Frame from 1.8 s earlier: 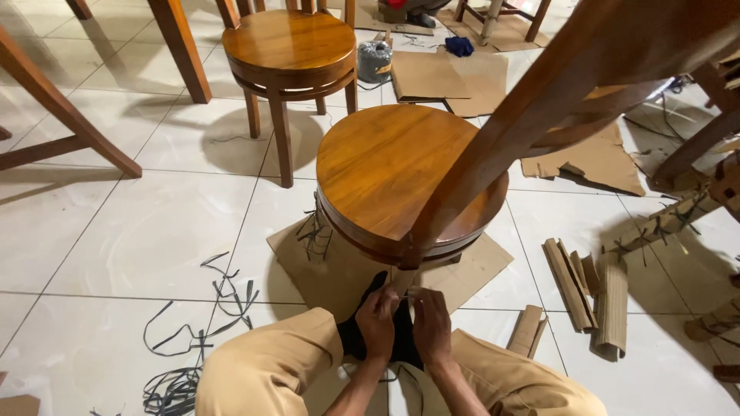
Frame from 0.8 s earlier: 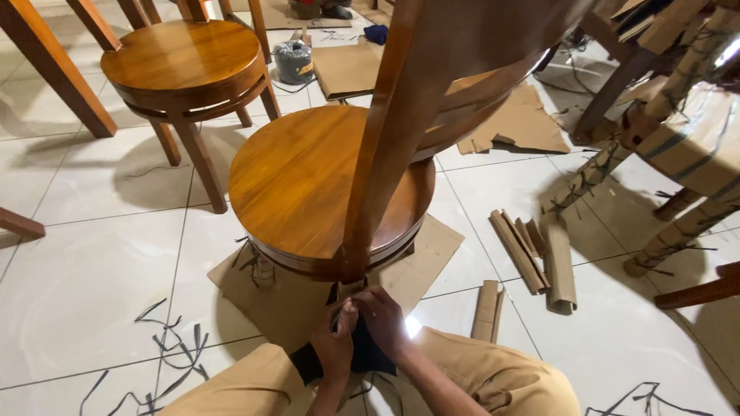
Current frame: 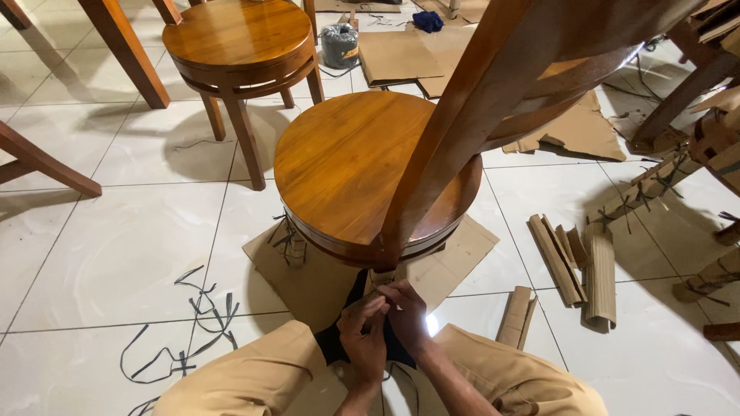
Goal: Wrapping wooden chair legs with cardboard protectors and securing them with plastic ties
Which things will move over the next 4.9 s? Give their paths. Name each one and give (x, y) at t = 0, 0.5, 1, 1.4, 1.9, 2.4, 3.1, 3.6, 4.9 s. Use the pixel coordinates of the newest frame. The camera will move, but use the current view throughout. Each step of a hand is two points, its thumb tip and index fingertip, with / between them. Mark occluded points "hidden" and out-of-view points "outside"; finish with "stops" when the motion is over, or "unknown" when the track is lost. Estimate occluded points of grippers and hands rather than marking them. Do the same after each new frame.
dark plastic tie: (384, 294) (374, 299) (367, 303) (361, 300) (356, 297) (356, 289) (361, 278) (365, 280) (365, 284)
left hand: (384, 310)/(381, 299) (379, 306)/(376, 297) (366, 308)/(367, 302) (369, 298)/(369, 290) (375, 286)/(373, 303) (353, 273)/(355, 283) (381, 283)/(374, 297) (374, 287)/(371, 281) (376, 281)/(376, 278)
right hand: (384, 303)/(379, 289) (380, 299)/(377, 292) (379, 295)/(378, 293) (382, 298)/(381, 292) (379, 297)/(377, 293) (396, 290)/(389, 291) (413, 282)/(408, 286) (394, 286)/(397, 282) (376, 295)/(386, 285)

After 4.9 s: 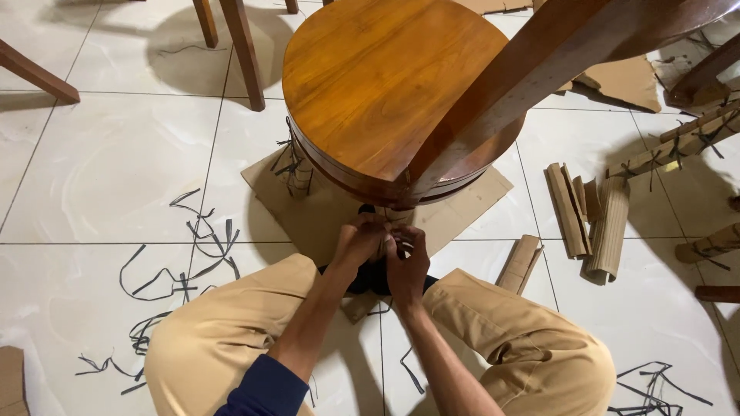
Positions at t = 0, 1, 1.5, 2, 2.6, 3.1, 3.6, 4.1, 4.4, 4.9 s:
dark plastic tie: (388, 232) (389, 234) (390, 234) (392, 225) (395, 227) (403, 216) stops
dark plastic tie: (407, 358) (407, 358) (407, 358) (407, 358) (407, 358) (407, 358) (399, 340) (395, 303) (418, 275) (380, 200)
left hand: (388, 225)/(388, 221) (386, 230)/(387, 231) (376, 225)/(379, 241) (386, 230)/(385, 227) (374, 225)/(374, 226) (391, 303)/(390, 295) (356, 318)/(351, 314) (368, 336)/(367, 332) (353, 298)/(355, 294) (376, 211)/(376, 213)
right hand: (387, 240)/(399, 231) (396, 228)/(397, 228) (385, 236)/(389, 227) (395, 226)/(392, 227) (418, 253)/(416, 259) (388, 323)/(388, 321) (409, 338)/(412, 335) (405, 324)/(410, 320) (429, 285)/(428, 290) (412, 214)/(412, 211)

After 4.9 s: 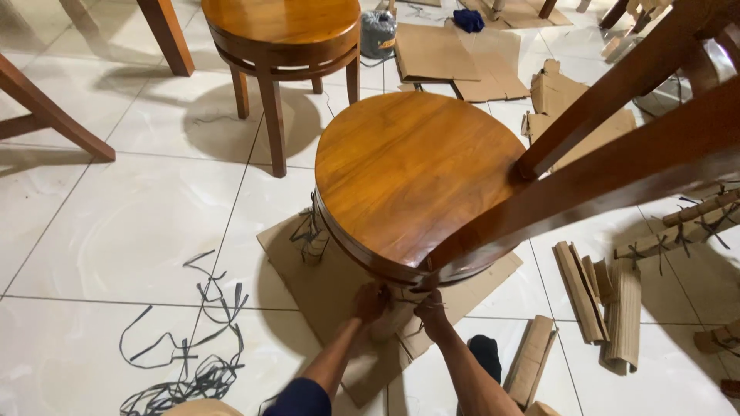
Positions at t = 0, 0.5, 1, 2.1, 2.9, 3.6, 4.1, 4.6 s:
dark plastic tie: (404, 300) (402, 305) (397, 317) (392, 326) (392, 331) (393, 325) (398, 319) (393, 317)
left hand: (387, 288)/(386, 290) (385, 296)/(385, 295) (389, 315)/(390, 316) (388, 332)/(386, 331) (392, 340)/(390, 332) (387, 329)/(383, 324) (394, 318)/(407, 322) (387, 315)/(400, 320)
right hand: (422, 293)/(423, 289) (425, 297)/(423, 289) (423, 324)/(420, 322) (399, 332)/(392, 331) (402, 327)/(397, 331) (398, 333)/(398, 330) (402, 328)/(400, 335) (402, 324)/(402, 336)

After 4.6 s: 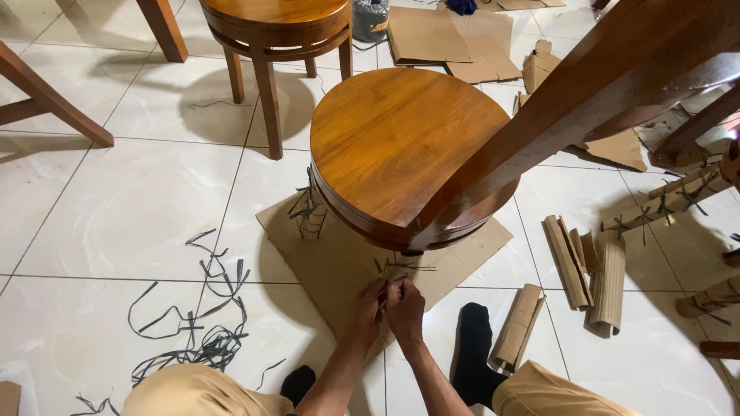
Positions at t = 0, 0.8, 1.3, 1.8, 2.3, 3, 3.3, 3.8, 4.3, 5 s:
left hand: (379, 280)/(392, 285) (380, 278)/(387, 283) (381, 285)/(389, 287) (382, 294)/(384, 287) (367, 282)/(365, 286) (360, 273)/(355, 269) (382, 283)/(380, 274) (380, 283)/(382, 281) (389, 278)/(387, 283) (390, 285)/(389, 287)
right hand: (393, 287)/(394, 298) (396, 286)/(391, 295) (390, 288)/(386, 298) (391, 288)/(385, 296) (393, 289)/(397, 295) (405, 282)/(410, 285) (404, 284)/(405, 285) (408, 285)/(405, 283) (392, 294)/(389, 298) (398, 281)/(397, 282)

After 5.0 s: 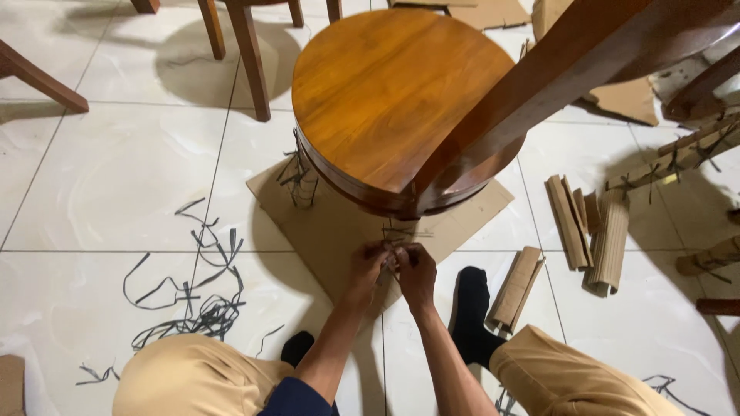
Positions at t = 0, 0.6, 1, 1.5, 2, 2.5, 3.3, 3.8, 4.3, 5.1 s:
left hand: (390, 254)/(389, 256) (382, 247)/(384, 249) (387, 248)/(384, 248) (383, 251)/(384, 250) (385, 254)/(383, 253) (375, 252)/(382, 246) (374, 243)/(375, 245) (367, 262)/(364, 261) (306, 318)/(302, 309) (226, 281)/(206, 272)
right hand: (398, 250)/(397, 251) (393, 259)/(393, 264) (399, 258)/(400, 263) (395, 253)/(393, 252) (391, 249)/(388, 247) (389, 249)/(386, 247) (408, 249)/(412, 245) (418, 288)/(413, 296) (378, 328)/(378, 327) (342, 331)/(337, 325)

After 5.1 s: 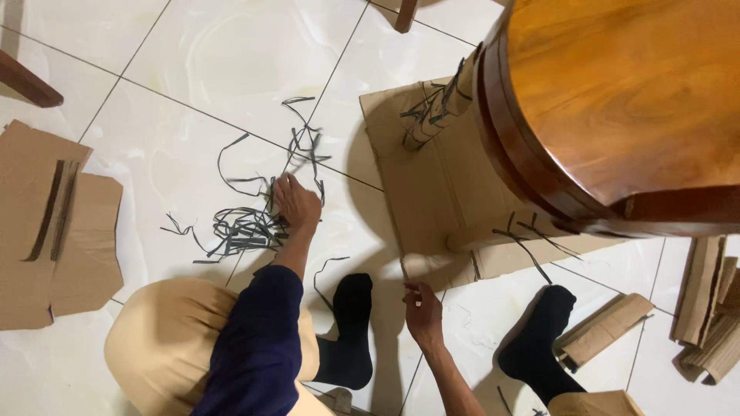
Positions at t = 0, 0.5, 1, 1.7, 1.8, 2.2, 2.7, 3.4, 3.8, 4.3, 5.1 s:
dark plastic tie: (277, 188) (413, 272) (469, 280) (489, 242) (488, 242) (485, 235) (481, 244) (481, 251) (477, 254) (485, 255) (484, 245)
left hand: (308, 193)/(292, 176) (412, 272)/(411, 258) (452, 271)/(448, 252) (492, 245)/(489, 224) (485, 245)/(484, 225) (476, 209)/(482, 214) (462, 228)/(462, 238) (487, 260)/(483, 263) (478, 266)/(472, 265) (472, 271)/(473, 267) (465, 240)/(462, 244)
right hand: (410, 294)/(405, 285) (428, 282)/(424, 275) (493, 303)/(488, 295) (495, 247)/(503, 235) (491, 245)/(498, 238) (486, 249)/(487, 242) (505, 255)/(497, 255) (478, 252)/(476, 249) (484, 254)/(488, 255) (493, 259)/(488, 255) (496, 253)/(485, 259)

